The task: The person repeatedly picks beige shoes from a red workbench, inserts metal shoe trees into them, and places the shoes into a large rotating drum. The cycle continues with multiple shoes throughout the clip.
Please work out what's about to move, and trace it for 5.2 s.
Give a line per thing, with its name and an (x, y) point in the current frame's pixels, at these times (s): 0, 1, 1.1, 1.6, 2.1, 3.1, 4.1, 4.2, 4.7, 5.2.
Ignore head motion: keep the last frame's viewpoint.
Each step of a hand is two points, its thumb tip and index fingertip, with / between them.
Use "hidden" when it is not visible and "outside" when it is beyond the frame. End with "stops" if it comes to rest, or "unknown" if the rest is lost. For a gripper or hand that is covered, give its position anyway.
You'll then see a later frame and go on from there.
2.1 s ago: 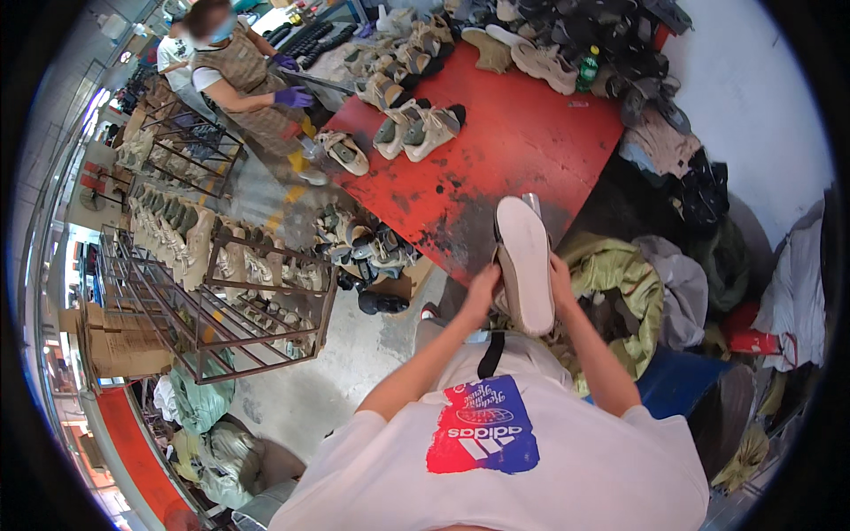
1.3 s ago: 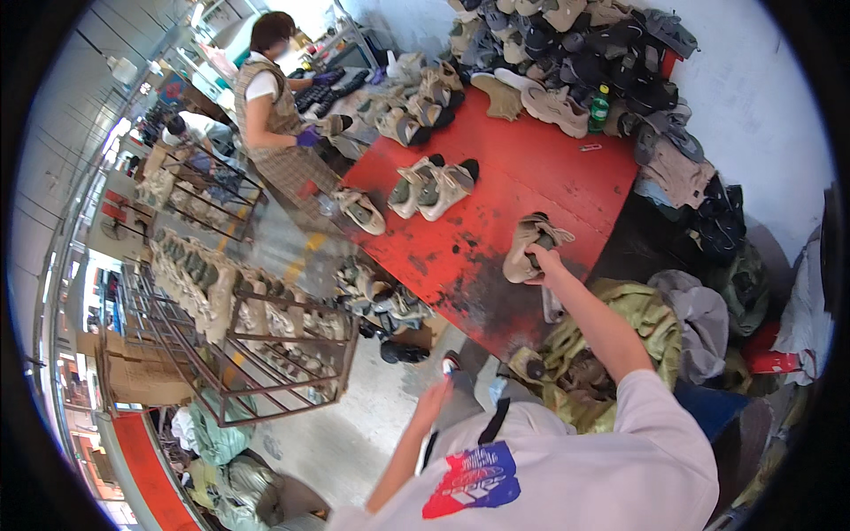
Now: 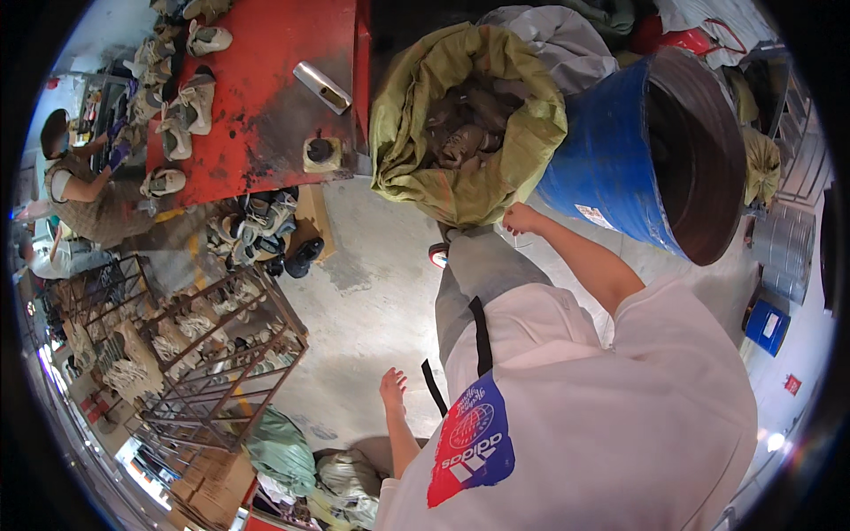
beige sneaker with white sole: (461, 143) (445, 138) (447, 136) (580, 156) (619, 160) (540, 255) (541, 260) (543, 260) (550, 244) (557, 230)
left hand: (392, 373)/(395, 368) (496, 334)/(500, 333) (465, 290)/(468, 285) (583, 196)/(550, 174) (612, 198)/(580, 182) (532, 285)/(519, 288) (529, 287)/(518, 294) (529, 285)/(518, 292) (541, 267)/(522, 274) (544, 251)/(528, 256)
right hand: (502, 222)/(505, 228) (442, 157)/(444, 152) (449, 157)/(452, 159) (604, 211)/(605, 203) (645, 165)/(636, 165) (595, 172)/(593, 175) (611, 215)/(621, 220) (608, 216)/(615, 227) (613, 207)/(607, 219) (598, 208)/(592, 209)

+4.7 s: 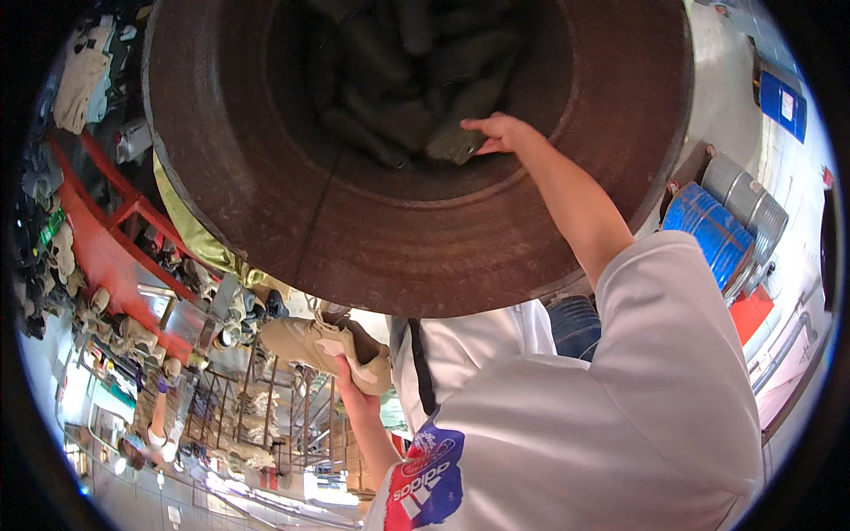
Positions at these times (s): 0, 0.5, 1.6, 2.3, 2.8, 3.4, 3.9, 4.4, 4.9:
beige sneaker with white sole: (325, 348) (319, 336) (325, 333) (337, 337) (331, 325) (217, 359) (261, 431) (307, 457) (275, 448)
dark green shoe last: (414, 24) (414, 24) (414, 24) (411, 13) (427, 43) outside outside outside (277, 500)
dark green shoe last: (465, 122) (480, 105) (465, 143) (451, 131) (451, 131) hidden hidden hidden hidden
left hand: (337, 360)/(346, 343) (330, 348)/(339, 329) (336, 340)/(344, 327) (347, 342)/(352, 332) (343, 335)/(340, 323) (245, 379)/(242, 326) (302, 460)/(271, 400) (329, 471)/(300, 430) (284, 459)/(272, 429)
right hand: (459, 123)/(471, 129) (424, 159)/(424, 156) (467, 136)/(487, 139) (407, 48)/(437, 33) (438, 48)/(443, 47) (484, 316)/(437, 325) (319, 456)/(354, 468) (311, 484)/(299, 466) (263, 447)/(259, 428)

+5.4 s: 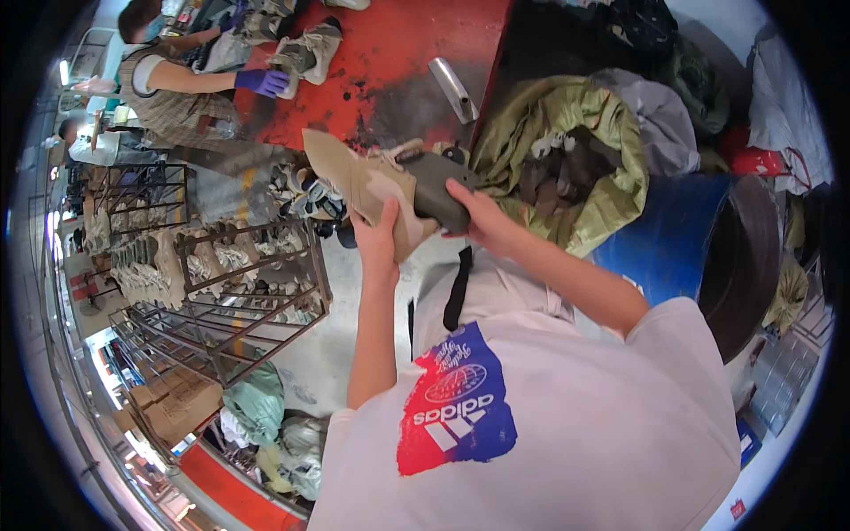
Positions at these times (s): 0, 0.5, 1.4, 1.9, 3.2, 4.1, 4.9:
beige sneaker with white sole: (369, 192) (387, 136) (374, 149) (374, 134) (400, 133) (401, 126) (401, 139)
dark green shoe last: (436, 189) (465, 165) (462, 150) hidden hidden hidden hidden
metal shoehorn: (453, 90) (453, 90) (482, 102) (479, 138) hidden (496, 178) hidden
left hand: (392, 200)/(364, 187) (394, 145)/(383, 127) (449, 165)/(426, 124) (392, 125)/(391, 107) (489, 161)/(484, 146) (466, 122)/(461, 128) (514, 164)/(500, 151)
right hand: (451, 178)/(436, 191) (467, 143)/(448, 172) (524, 141)/(528, 134) (552, 156)/(547, 149) (494, 208)/(504, 206) (538, 213)/(541, 209) (476, 205)/(484, 201)

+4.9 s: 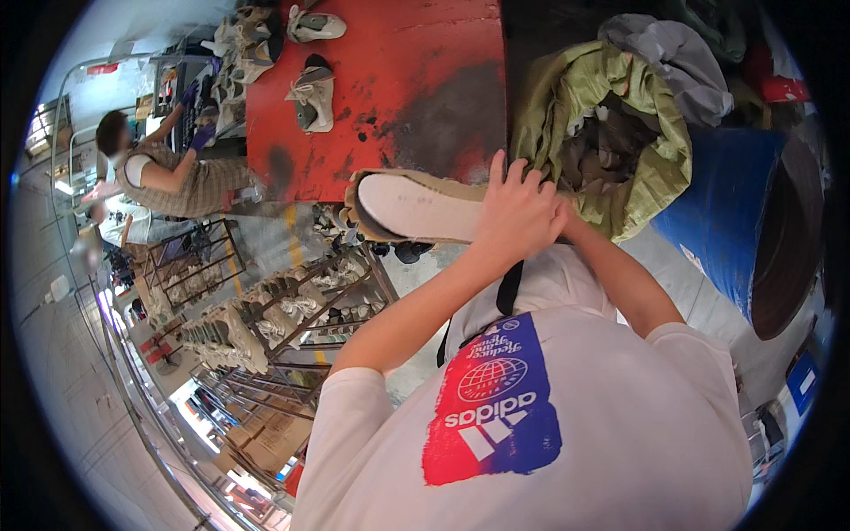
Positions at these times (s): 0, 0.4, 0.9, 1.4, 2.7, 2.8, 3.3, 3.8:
beige sneaker with white sole: (438, 208) (438, 211) (440, 186) (443, 194) (462, 172) (460, 172) (450, 171) (393, 197)
metal shoehorn: hidden hidden (564, 176) (549, 149) (436, 148) stops
left hand: (561, 211)/(543, 195) (564, 225)/(547, 208) (561, 240)/(548, 224) (391, 211)/(386, 189) (405, 169)/(400, 149) (422, 177)/(420, 169) (434, 185)/(443, 164) (372, 196)/(401, 176)
right hand: (527, 222)/(533, 214) (537, 230)/(541, 222) (600, 194)/(606, 188) (592, 151)/(595, 152) (454, 117)/(436, 112) (470, 131)/(460, 125) (466, 135)/(460, 132) (553, 172)/(550, 172)

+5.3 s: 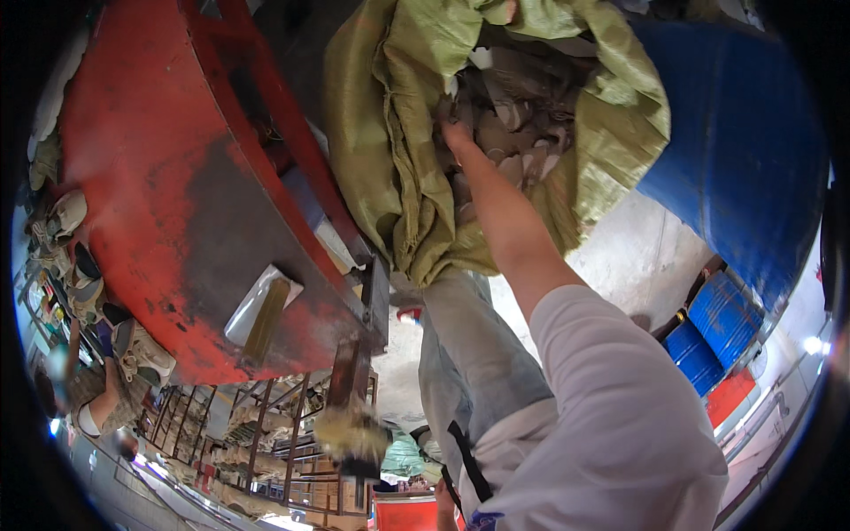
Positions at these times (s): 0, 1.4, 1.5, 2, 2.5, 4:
beige sneaker with white sole: hidden (651, 483) (657, 486) (764, 370) (772, 359) outside
left hand: (443, 475)/(447, 472) (648, 473)/(629, 453) (650, 486)/(632, 456) (742, 397)/(736, 383) (734, 391)/(717, 364) outside/(621, 521)
right hand: (436, 117)/(448, 128) (652, 467)/(666, 483) (657, 469)/(672, 479) (770, 341)/(780, 324) (806, 340)/(811, 328) (769, 426)/(740, 442)

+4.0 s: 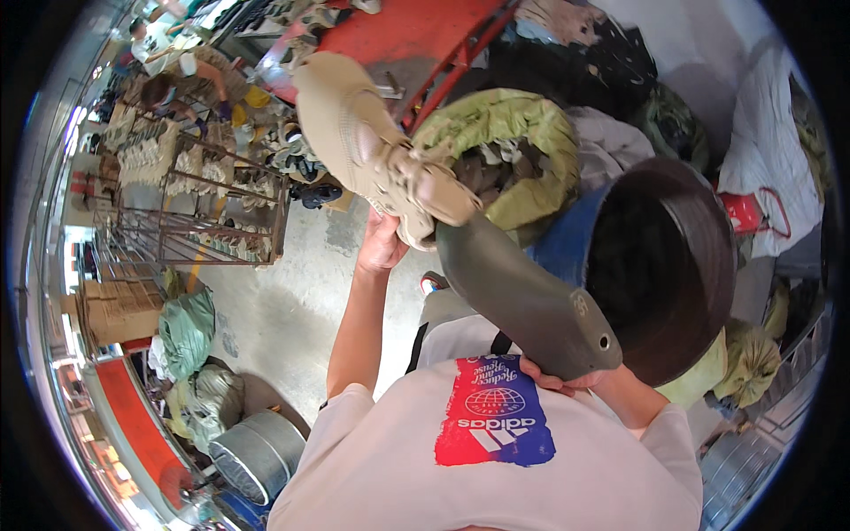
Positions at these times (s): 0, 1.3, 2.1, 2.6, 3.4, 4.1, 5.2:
beige sneaker with white sole: (372, 146) (304, 115) (303, 83) (309, 74) (306, 67) (311, 57) (330, 110)
dark green shoe last: (525, 295) (342, 119) (342, 105) (351, 79) (345, 72) hidden hidden
metal shoehorn: (389, 92) (389, 92) (389, 92) (374, 92) (423, 93) (387, 115) hidden
left hand: (380, 211)/(400, 173) (306, 127)/(314, 129) (293, 85)/(296, 77) (319, 70)/(317, 70) (327, 64)/(325, 58) (332, 51)/(339, 48) (408, 105)/(403, 106)
right hand: (559, 304)/(515, 341) (341, 117)/(346, 118) (356, 89)/(342, 99) (382, 81)/(393, 90) (452, 81)/(459, 78) (400, 103)/(400, 93) (407, 163)/(413, 162)

